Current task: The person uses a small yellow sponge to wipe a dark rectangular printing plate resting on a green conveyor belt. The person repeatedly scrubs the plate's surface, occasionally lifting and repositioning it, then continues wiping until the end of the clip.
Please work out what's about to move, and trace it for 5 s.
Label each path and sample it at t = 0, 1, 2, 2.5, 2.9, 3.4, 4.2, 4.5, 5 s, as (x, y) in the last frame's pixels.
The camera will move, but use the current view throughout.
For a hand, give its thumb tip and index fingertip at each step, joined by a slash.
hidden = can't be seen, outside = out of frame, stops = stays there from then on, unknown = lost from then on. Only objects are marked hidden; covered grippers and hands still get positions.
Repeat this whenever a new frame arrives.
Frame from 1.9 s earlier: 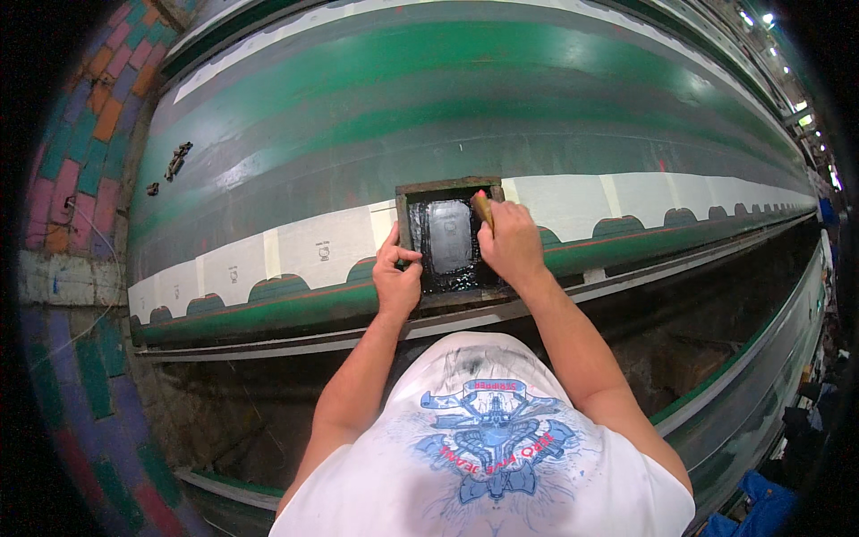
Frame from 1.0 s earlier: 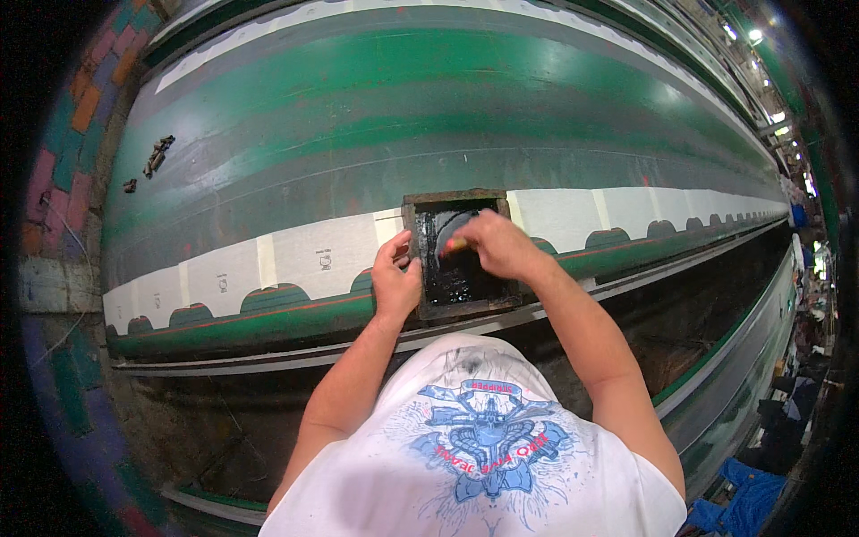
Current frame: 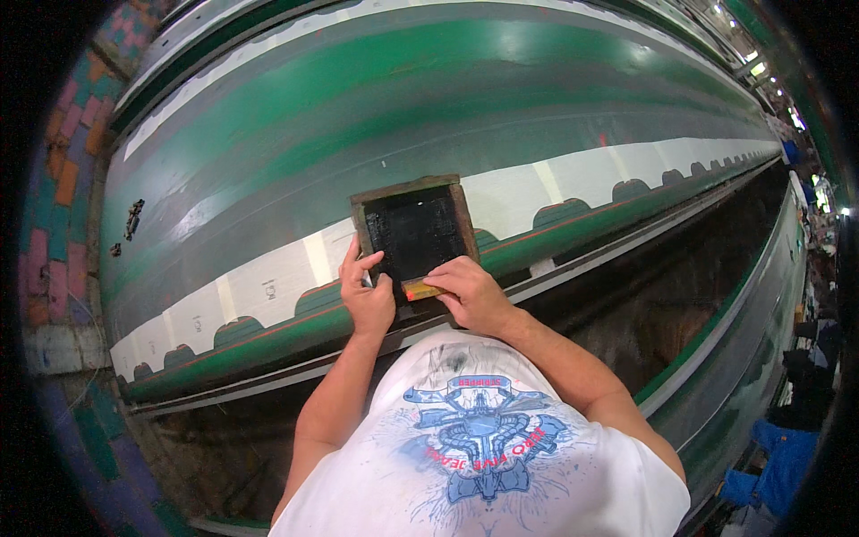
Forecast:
wooden screen printing frame with black ink: (416, 242) (515, 218) (518, 211) (518, 211) (518, 211) (556, 199) (601, 190) stops
small yellow-orange squeegee: (424, 287) (520, 258) (512, 242) (500, 215) (515, 262) (553, 246) (605, 221) (603, 221) (586, 177)
left hand: (382, 277)/(381, 255) (466, 247)/(467, 237) (476, 232)/(470, 213) (473, 234)/(469, 213) (475, 241)/(467, 215) (510, 233)/(516, 212) (558, 216)/(559, 203) (559, 216)/(560, 204) (565, 214)/(561, 189)
right hand: (444, 298)/(431, 282) (536, 265)/(521, 252) (533, 243)/(511, 234) (518, 221)/(498, 210) (531, 274)/(515, 256) (584, 231)/(583, 210) (617, 229)/(609, 218) (616, 222)/(604, 216) (599, 181)/(585, 171)

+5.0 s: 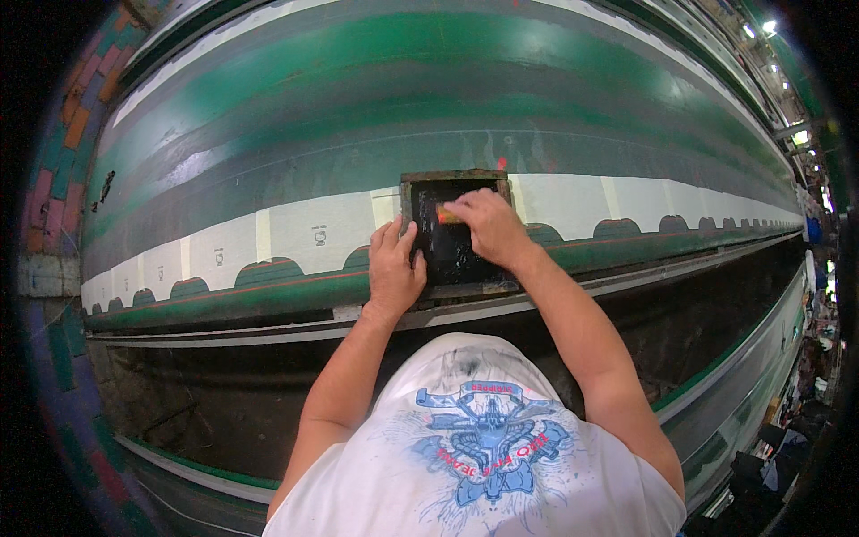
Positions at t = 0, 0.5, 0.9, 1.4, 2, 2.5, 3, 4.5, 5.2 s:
wooden screen printing frame with black ink: (458, 234) (458, 234) (458, 234) (473, 227) (572, 222) (573, 224) (575, 223) (598, 213) (645, 219)
small yellow-orange squeegee: (451, 213) (449, 220) (448, 257) (468, 270) (575, 260) (573, 262) (570, 212) (598, 250) (648, 246)
left hand: (415, 254)/(413, 224) (411, 249)/(413, 223) (416, 251)/(413, 223) (424, 253)/(431, 232) (525, 240)/(530, 224) (528, 242)/(533, 229) (536, 240)/(541, 235) (557, 237)/(565, 233) (605, 234)/(608, 230)
right hand: (473, 220)/(450, 206) (469, 224)/(450, 215) (469, 264)/(446, 248) (490, 284)/(482, 266) (590, 273)/(587, 258) (585, 269)/(574, 256) (586, 221)/(572, 207) (608, 262)/(608, 246) (657, 257)/(656, 246)

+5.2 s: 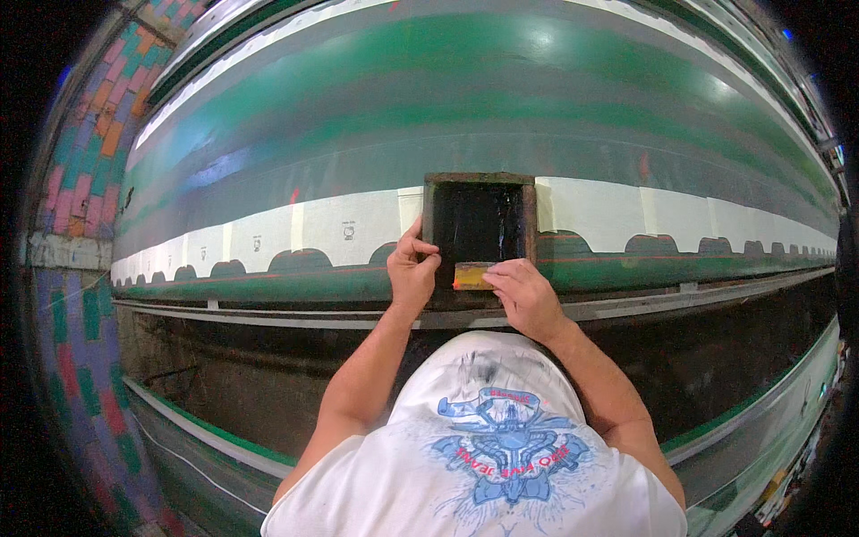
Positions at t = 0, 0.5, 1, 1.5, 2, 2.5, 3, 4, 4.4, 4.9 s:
wooden screen printing frame with black ink: (479, 239) (480, 239) (480, 239) (480, 239) (480, 239) (481, 239) (568, 233) (597, 237) stops
small yellow-orange squeegee: (474, 277) (470, 278) (470, 200) (471, 282) (471, 239) (474, 287) (569, 281) (603, 275) (599, 196) (601, 244)
left hand: (435, 257)/(433, 252) (434, 256)/(433, 247) (432, 247)/(430, 220) (435, 240)/(436, 224) (436, 244)/(437, 222) (438, 254)/(440, 225) (524, 249)/(533, 230) (561, 252)/(563, 245) stops
right hand: (499, 293)/(488, 278) (489, 290)/(472, 274) (491, 205)/(474, 196) (491, 289)/(472, 273) (496, 247)/(473, 230) (491, 304)/(484, 277) (603, 284)/(610, 262) (621, 281)/(606, 271) (617, 200)/(599, 189) (621, 247)/(601, 244)

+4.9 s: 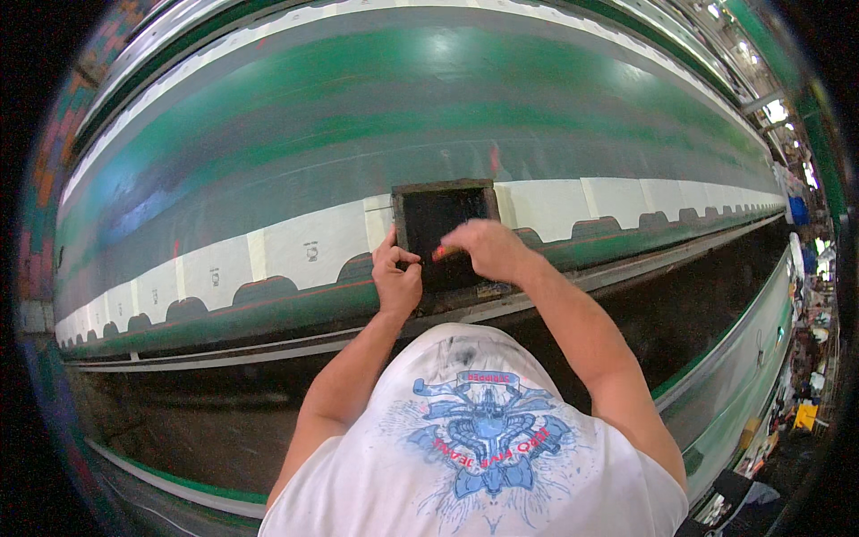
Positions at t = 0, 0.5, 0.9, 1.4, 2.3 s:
wooden screen printing frame with black ink: (450, 244) (450, 244) (446, 242) (528, 226) (556, 224)
small yellow-orange squeegee: (446, 251) (442, 266) (450, 286) (536, 268) (551, 256)
left hand: (412, 264)/(413, 261) (413, 266)/(415, 263) (410, 264)/(413, 260) (494, 246)/(500, 240) (514, 243)/(516, 240)
right hand: (470, 250)/(445, 251) (461, 269)/(439, 259) (467, 301)/(462, 277) (569, 263)/(574, 242) (564, 263)/(551, 250)

